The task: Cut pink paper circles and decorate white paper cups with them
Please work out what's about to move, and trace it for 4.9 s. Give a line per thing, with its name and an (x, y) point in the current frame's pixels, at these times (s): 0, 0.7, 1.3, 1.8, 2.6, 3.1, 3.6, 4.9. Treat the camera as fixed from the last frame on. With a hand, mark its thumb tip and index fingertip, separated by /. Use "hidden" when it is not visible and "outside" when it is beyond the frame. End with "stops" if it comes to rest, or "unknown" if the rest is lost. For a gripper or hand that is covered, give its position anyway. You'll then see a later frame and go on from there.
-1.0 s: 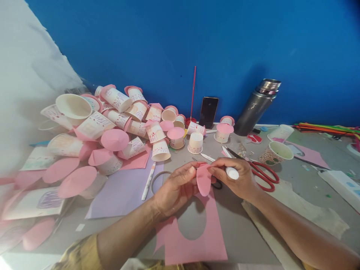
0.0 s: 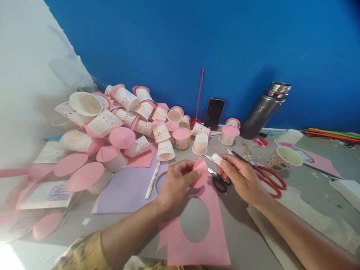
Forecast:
pink paper circle cone: (200, 172) (204, 180) (205, 182) (207, 185) (204, 184) (204, 181) (204, 175) (204, 189)
white glue stick: (219, 161) (217, 174) (218, 172) (218, 173) (216, 175) (216, 171) (229, 156) (223, 176)
left hand: (204, 170)/(202, 175) (209, 180)/(214, 169) (207, 185)/(212, 177) (207, 184)/(212, 181) (210, 186)/(216, 175) (216, 196)/(212, 172) (209, 180)/(208, 174) (205, 180)/(201, 183)
right hand: (221, 161)/(215, 165) (211, 171)/(212, 169) (212, 171)/(213, 170) (212, 171)/(214, 170) (210, 173)/(213, 173) (210, 171)/(211, 167) (220, 162)/(216, 155) (211, 178)/(216, 183)

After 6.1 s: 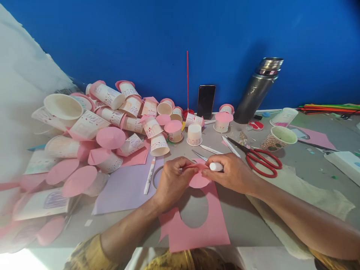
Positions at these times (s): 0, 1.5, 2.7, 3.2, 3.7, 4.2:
pink paper circle cone: (199, 177) (199, 162) (195, 169) (196, 173) (196, 178) (195, 180)
white glue stick: (215, 167) (221, 154) (209, 165) (205, 170) (201, 170) (202, 175)
left hand: (197, 168)/(198, 175) (197, 163)/(199, 170) (182, 149)/(199, 152) (179, 148)/(202, 153) (180, 154)/(206, 152) (176, 151)/(206, 153)
right hand: (202, 170)/(212, 175) (206, 165)/(213, 165) (202, 174)/(198, 169) (201, 171)/(202, 168) (198, 171)/(201, 168) (193, 177)/(198, 171)

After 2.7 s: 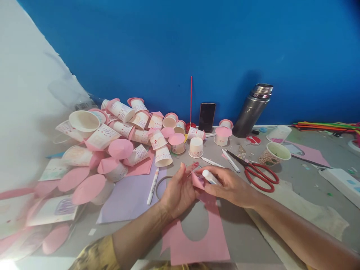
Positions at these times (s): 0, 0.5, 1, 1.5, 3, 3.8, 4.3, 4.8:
pink paper circle cone: (197, 181) (198, 185) (199, 190) (197, 191) (198, 183) (199, 173) stops
white glue stick: (210, 178) (207, 183) (203, 182) (203, 187) (204, 181) (204, 173) stops
left hand: (186, 161)/(201, 165) (184, 161)/(204, 166) (185, 167)/(207, 166) (181, 164)/(208, 166) (182, 163)/(209, 166) (204, 177)/(207, 175) (205, 179)/(209, 166) (202, 180)/(212, 173)
right hand: (204, 186)/(200, 181) (203, 183)/(203, 180) (200, 183)/(203, 181) (196, 189)/(200, 183) (198, 179)/(198, 181) (205, 171)/(205, 174) (203, 177)/(203, 172) (202, 174)/(205, 174)

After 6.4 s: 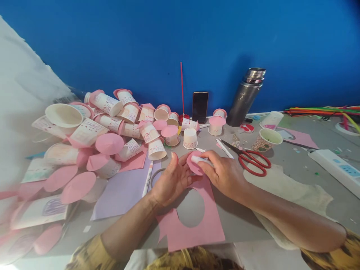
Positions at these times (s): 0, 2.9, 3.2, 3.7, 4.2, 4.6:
pink paper circle cone: (195, 164) (195, 171) (198, 172) (195, 167) (196, 168) (198, 175)
white glue stick: (200, 160) (198, 166) (198, 162) (213, 149) (211, 157) (209, 168)
left hand: (176, 150)/(202, 154) (186, 158)/(206, 166) (177, 151)/(206, 162) (173, 149)/(197, 156) (192, 169)/(193, 174) (191, 170)/(190, 181)
right hand: (198, 162)/(200, 159) (195, 167)/(196, 166) (200, 156)/(201, 166) (206, 155)/(209, 155) (203, 163)/(214, 166) (200, 172)/(203, 173)

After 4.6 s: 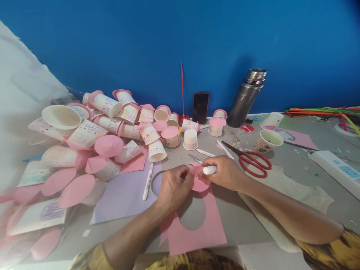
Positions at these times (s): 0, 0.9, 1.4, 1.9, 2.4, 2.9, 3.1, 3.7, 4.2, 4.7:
white glue stick: (210, 170) (215, 163) (217, 157) (224, 144) (221, 147) (219, 154) (217, 164) (221, 157) (217, 169) (221, 171)
white patterned paper cup: (190, 140) (190, 140) (190, 140) (191, 139) (188, 153) (190, 164) (190, 164) (199, 172) (195, 169) (197, 172)
left hand: (192, 172)/(191, 184) (194, 171)/(192, 182) (179, 149)/(176, 163) (197, 143)/(190, 135) (188, 156)/(188, 145) (194, 171)/(195, 154) (192, 171)/(195, 155) (195, 180)/(204, 164) (194, 179)/(201, 161) (195, 183)/(206, 166)
right hand: (201, 174)/(204, 175) (207, 168)/(213, 172) (210, 162)/(219, 166) (211, 149)/(218, 152) (213, 148)/(212, 146) (211, 159)/(213, 157) (209, 166)/(210, 164) (214, 160)/(216, 160) (210, 170)/(211, 169) (212, 170)/(212, 169)

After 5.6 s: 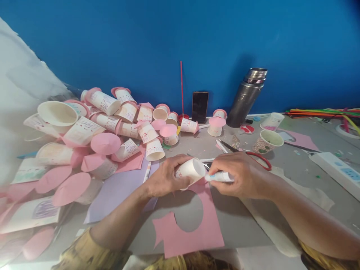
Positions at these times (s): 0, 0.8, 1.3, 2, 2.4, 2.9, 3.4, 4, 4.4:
pink paper circle cone: (197, 185) (197, 185) (197, 185) (197, 185) (190, 177) (192, 167) (189, 160) (188, 166) (187, 157)
white glue stick: (219, 177) (216, 143) (212, 143) (212, 146) (212, 146) (212, 146) hidden hidden hidden
white patterned paper cup: (190, 173) (177, 150) (178, 152) (180, 155) (179, 155) (179, 155) (190, 164) (190, 170) (192, 169)
left hand: (191, 181)/(199, 167) (180, 152)/(178, 141) (183, 155)/(177, 142) (184, 159)/(179, 146) (183, 158)/(179, 146) (183, 157)/(179, 146) (193, 172)/(189, 151) (196, 175)/(191, 147) (193, 168)/(190, 147)
right hand: (214, 177)/(213, 178) (214, 148)/(212, 142) (212, 147)/(213, 145) (214, 178)/(193, 168) (206, 176)/(191, 172) (207, 169)/(196, 161) (207, 163)/(197, 149) (203, 170)/(193, 156) (205, 164)/(202, 142)

